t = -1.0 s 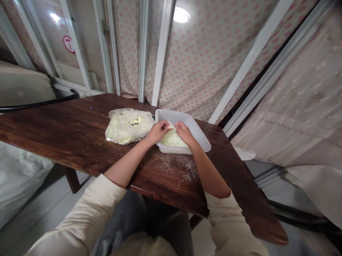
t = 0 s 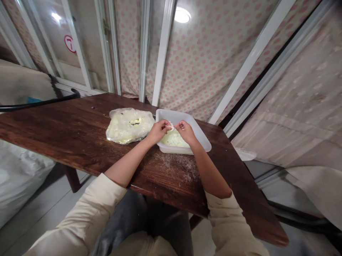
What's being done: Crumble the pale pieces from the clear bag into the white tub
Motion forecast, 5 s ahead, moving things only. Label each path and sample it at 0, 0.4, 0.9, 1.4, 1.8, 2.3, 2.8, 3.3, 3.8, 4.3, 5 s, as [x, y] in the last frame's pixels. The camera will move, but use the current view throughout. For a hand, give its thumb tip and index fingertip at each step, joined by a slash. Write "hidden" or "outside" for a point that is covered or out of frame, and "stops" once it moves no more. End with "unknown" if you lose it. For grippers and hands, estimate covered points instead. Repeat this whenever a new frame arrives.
left hand: [171, 128]/[170, 127] [174, 129]/[171, 128] [172, 129]/[170, 126] [173, 129]/[170, 127] [171, 128]/[171, 128] [174, 131]/[172, 130] [171, 128]/[171, 128] [173, 129]/[169, 130] [173, 130]/[168, 131] [174, 129]/[172, 126] [162, 119]/[162, 124]
right hand: [174, 125]/[177, 128] [173, 127]/[172, 129] [176, 123]/[180, 128] [172, 128]/[172, 129] [173, 126]/[178, 129] [173, 124]/[176, 129] [171, 128]/[170, 129] [172, 128]/[171, 130] [177, 124]/[176, 128] [175, 126]/[175, 129] [177, 124]/[178, 130]

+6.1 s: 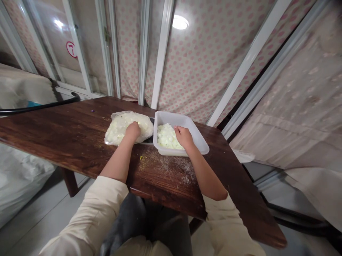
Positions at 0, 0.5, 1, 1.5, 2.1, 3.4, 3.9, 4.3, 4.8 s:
handful of pale pieces: hidden hidden [135, 125] [136, 124] [164, 128] [165, 130] [168, 130] [172, 127] [170, 129]
left hand: [139, 129]/[137, 126] [138, 125]/[134, 120] [137, 122]/[135, 119] [136, 122]/[135, 118] [167, 130]/[163, 134] [168, 136]/[170, 127] [168, 132]/[171, 125] [137, 127]/[133, 124] [166, 124]/[164, 126]
right hand: [175, 127]/[176, 135] [174, 127]/[176, 135] [174, 128]/[175, 136] [174, 128]/[175, 136] [168, 132]/[166, 129] [167, 134]/[168, 134] [172, 129]/[171, 131] [176, 126]/[175, 129] [173, 128]/[172, 131]

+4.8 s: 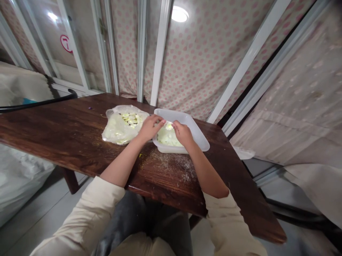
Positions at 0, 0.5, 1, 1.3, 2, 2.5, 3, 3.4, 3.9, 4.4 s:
left hand: [165, 121]/[163, 123] [169, 125]/[163, 130] [170, 124]/[164, 131] [170, 125]/[166, 131] [170, 126]/[165, 130] [169, 125]/[168, 129] [171, 128]/[167, 130] [171, 129]/[166, 127] stops
right hand: [172, 125]/[172, 128] [171, 126]/[170, 131] [171, 127]/[171, 131] [173, 124]/[173, 130] [172, 125]/[170, 129] [174, 124]/[174, 127] [175, 123]/[175, 125] [169, 127]/[167, 129] [174, 122]/[179, 127] [169, 127]/[168, 129]

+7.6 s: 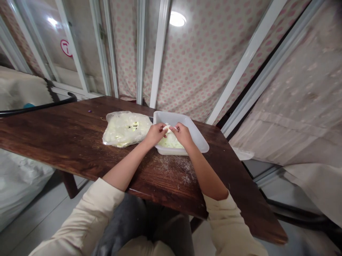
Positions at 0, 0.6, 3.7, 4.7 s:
right hand: [170, 127]/[173, 131] [169, 129]/[172, 130] [211, 182]/[232, 221] [170, 125]/[174, 133]

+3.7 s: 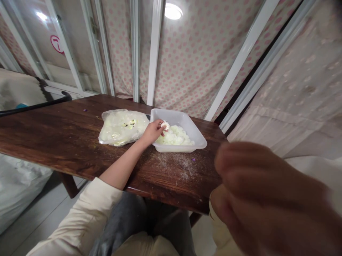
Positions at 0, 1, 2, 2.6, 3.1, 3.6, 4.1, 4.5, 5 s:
right hand: [206, 180]/[228, 219] [168, 122]/[172, 130] [167, 124]/[170, 128] [167, 124]/[169, 130] [167, 124]/[166, 125] [166, 124]/[166, 127] [167, 124]/[167, 129] stops

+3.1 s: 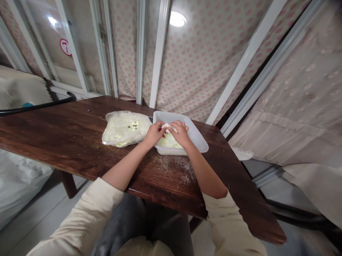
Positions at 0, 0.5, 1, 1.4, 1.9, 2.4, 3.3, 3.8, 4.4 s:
left hand: [167, 128]/[166, 127] [169, 129]/[167, 128] [168, 129]/[167, 128] [169, 129]/[168, 128] [168, 128]/[165, 132] [168, 128]/[166, 133] [148, 118]/[147, 117] [144, 138]/[142, 131] [144, 123]/[138, 124]
right hand: [169, 126]/[168, 128] [168, 127]/[168, 130] [169, 127]/[169, 131] [170, 126]/[171, 133] [170, 126]/[170, 132] [169, 126]/[170, 132] [177, 124]/[177, 122] [176, 125]/[175, 127] [176, 124]/[175, 127]

